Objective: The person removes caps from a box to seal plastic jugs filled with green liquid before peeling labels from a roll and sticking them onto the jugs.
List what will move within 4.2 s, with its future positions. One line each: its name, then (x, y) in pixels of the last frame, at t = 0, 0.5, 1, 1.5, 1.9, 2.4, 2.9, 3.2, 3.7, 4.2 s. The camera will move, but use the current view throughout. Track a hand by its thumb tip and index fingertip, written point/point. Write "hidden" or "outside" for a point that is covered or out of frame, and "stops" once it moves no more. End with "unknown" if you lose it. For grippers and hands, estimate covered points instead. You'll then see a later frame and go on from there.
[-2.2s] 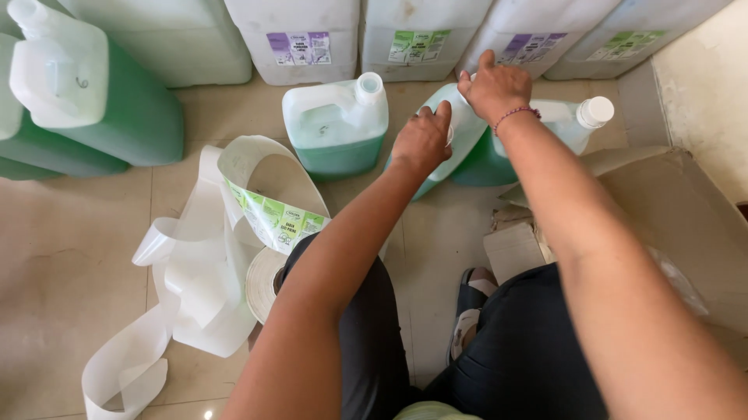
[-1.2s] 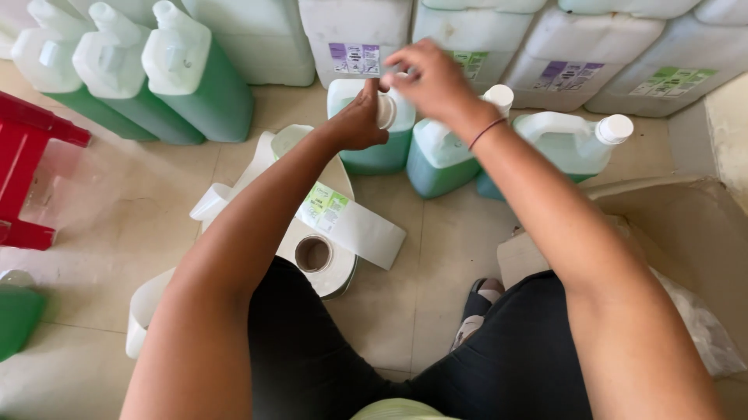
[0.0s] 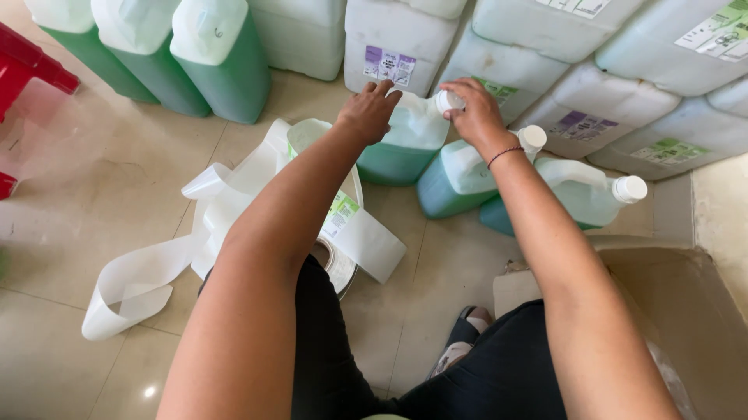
left hand: (386, 131)/(397, 96) (392, 107)/(402, 90) (392, 100)/(404, 95) (394, 104)/(406, 100) (401, 119)/(405, 104) (406, 139)/(394, 121) (396, 137)/(393, 128) (398, 139)/(395, 127) (400, 142)/(397, 132) (403, 145)/(398, 132)
right hand: (446, 116)/(442, 87) (436, 118)/(431, 93) (423, 89)/(443, 81) (435, 115)/(446, 98) (436, 117)/(452, 103) (426, 100)/(452, 93) (421, 107)/(436, 98) (424, 102)/(439, 97) (416, 88)/(440, 89) (419, 103)/(438, 90)

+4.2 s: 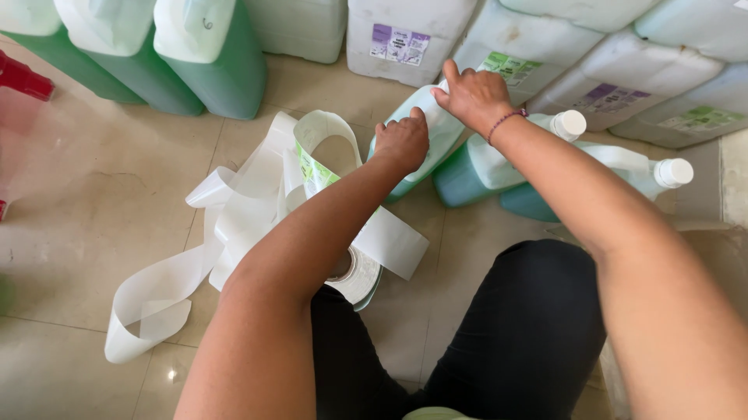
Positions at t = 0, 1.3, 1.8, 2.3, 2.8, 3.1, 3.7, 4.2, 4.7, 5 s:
plastic jug of green liquid: (430, 134) (410, 143) (422, 149) (413, 185) (413, 352) stops
white screw cap: hidden (444, 85) (444, 85) (441, 106) stops
label roll with backing strip: (360, 257) (360, 257) (360, 257) (360, 257) (323, 298) (318, 358) (319, 361) (316, 341) (311, 350) (312, 352)
green and white label: hidden hidden hidden (338, 218) (330, 224) (312, 235) (295, 309) (292, 302) (305, 241) (315, 219)
left hand: (419, 144)/(413, 129) (385, 98)/(392, 89) (385, 103)/(392, 92) (344, 128)/(357, 83) (281, 214)/(284, 189) (280, 233)/(255, 224) (276, 241)/(266, 219) (280, 245)/(274, 219) (283, 234)/(263, 204) (295, 248)/(279, 232)
right hand: (435, 92)/(457, 75) (428, 87)/(461, 74) (427, 87)/(455, 84) (444, 92)/(453, 108) (359, 220)/(364, 204) (344, 213)/(340, 209) (332, 293)/(343, 284) (335, 282)/(333, 266) (342, 230)/(342, 228) (353, 225)/(351, 222)

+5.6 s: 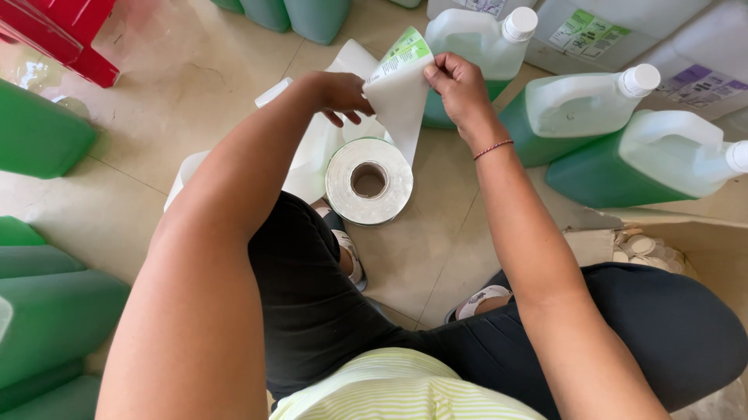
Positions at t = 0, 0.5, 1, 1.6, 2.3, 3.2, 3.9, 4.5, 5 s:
label roll with backing strip: (376, 157) (380, 158) (383, 159) (380, 161) (377, 160) (378, 160) (378, 161) (376, 159) (356, 154)
green and white label: (400, 56) (413, 30) (411, 35) (405, 64) (407, 50) (405, 57) (384, 80) (260, 21) (364, 45)
left hand: (377, 112)/(376, 104) (392, 33)/(390, 14) (378, 17)/(375, 17) (386, 49)/(387, 41) (411, 81)/(405, 73) (401, 83)/(394, 79) (384, 63)/(377, 67) outside outside/(366, 1)
right hand: (427, 69)/(422, 73) (443, 69)/(438, 72) (447, 65)/(444, 70) (429, 70)/(424, 71) (412, 77)/(411, 78) (408, 88)/(404, 85) (416, 91)/(412, 92) (416, 107)/(413, 102) (393, 79)/(413, 61)

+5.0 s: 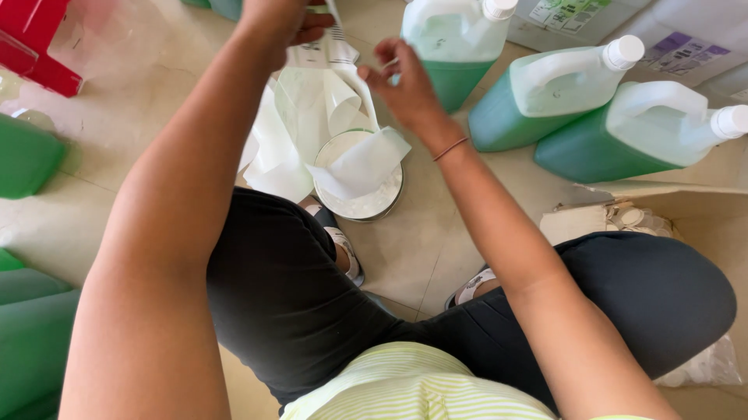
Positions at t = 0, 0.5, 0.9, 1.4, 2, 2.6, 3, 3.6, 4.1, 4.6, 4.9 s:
green and white label: (321, 41) (389, 69) (420, 68) (428, 106) (427, 97) (429, 92) (429, 91) (430, 88) (432, 88) (437, 89) (441, 89)
left hand: outside (381, 33)/(381, 37) (390, 67)/(360, 50) (401, 98)/(395, 94) (401, 92)/(395, 89) (405, 87)/(398, 88) (406, 82)/(398, 86) (403, 84)/(390, 82) (408, 88)/(414, 83) (416, 90)/(420, 89) (425, 92)/(431, 91)
right hand: (358, 73)/(377, 52) (392, 46)/(399, 38) (449, 51)/(451, 46) (455, 97)/(458, 95) (455, 97)/(452, 97) (457, 94)/(454, 95) (456, 95)/(453, 96) (457, 94)/(453, 94) stops

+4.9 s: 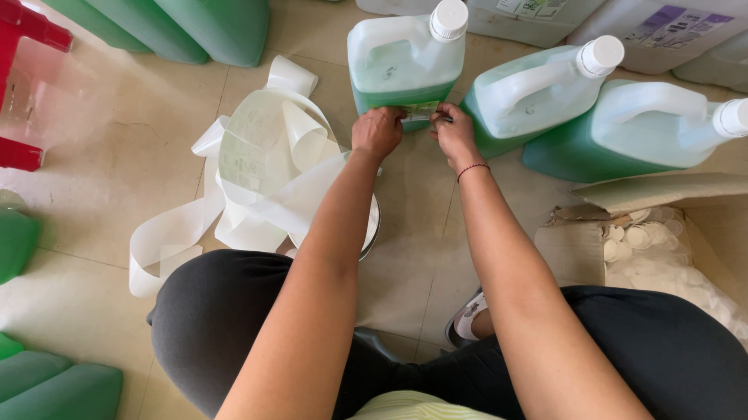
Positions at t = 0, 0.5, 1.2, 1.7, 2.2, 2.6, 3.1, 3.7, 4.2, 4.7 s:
label roll with backing strip: (310, 192) (310, 192) (310, 192) (310, 192) (310, 192) (329, 214) (314, 223) (314, 222) (304, 235) (302, 238)
green and white label: (415, 112) (406, 113) (400, 105) (404, 106) (385, 138) stops
green and white label: hidden hidden hidden hidden hidden hidden (272, 171) (309, 136) (311, 169) (312, 176)
left hand: (397, 121)/(403, 118) (416, 120)/(421, 114) (431, 134)/(432, 116) (383, 131)/(390, 123) (342, 129)/(350, 120) (307, 150)/(293, 155) (394, 209)/(397, 203) (406, 267)/(420, 241) (248, 166)/(270, 116) (263, 170)/(262, 151)
right hand: (434, 116)/(431, 109) (434, 115)/(435, 105) (440, 121)/(440, 103) (421, 130)/(416, 120) (437, 110)/(427, 110) (422, 120)/(417, 116) (325, 159)/(330, 153) (348, 172)/(344, 143) (330, 153)/(315, 147) (364, 141)/(350, 136)

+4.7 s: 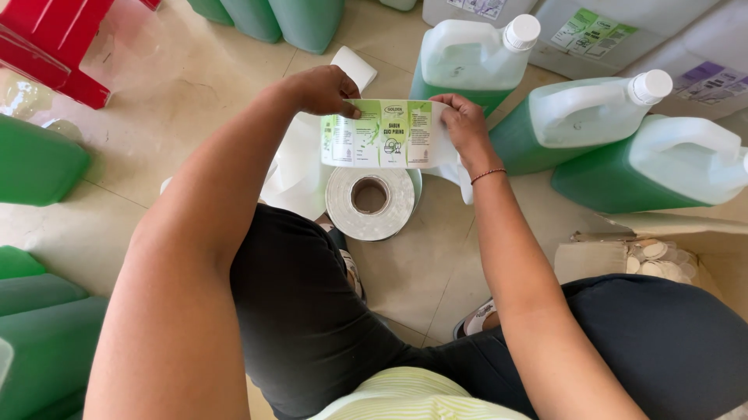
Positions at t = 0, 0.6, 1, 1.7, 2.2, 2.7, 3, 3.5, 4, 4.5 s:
green and white label: (392, 133) (391, 152) (392, 154) (387, 155) (386, 153) (371, 129) (413, 79) (502, 69) (519, 89) (534, 106)
left hand: (356, 118)/(354, 104) (372, 118)/(374, 110) (372, 112)/(378, 108) (373, 114)/(384, 110) (374, 109)/(383, 108) (331, 109)/(337, 102) (254, 111)/(262, 111) outside (577, 103)/(570, 75) (513, 111)/(511, 102)
right hand: (442, 110)/(430, 105) (388, 119)/(385, 102) (382, 119)/(378, 104) (379, 121)/(378, 108) (383, 114)/(385, 107) (386, 108)/(392, 101) (447, 49)/(456, 45) unknown

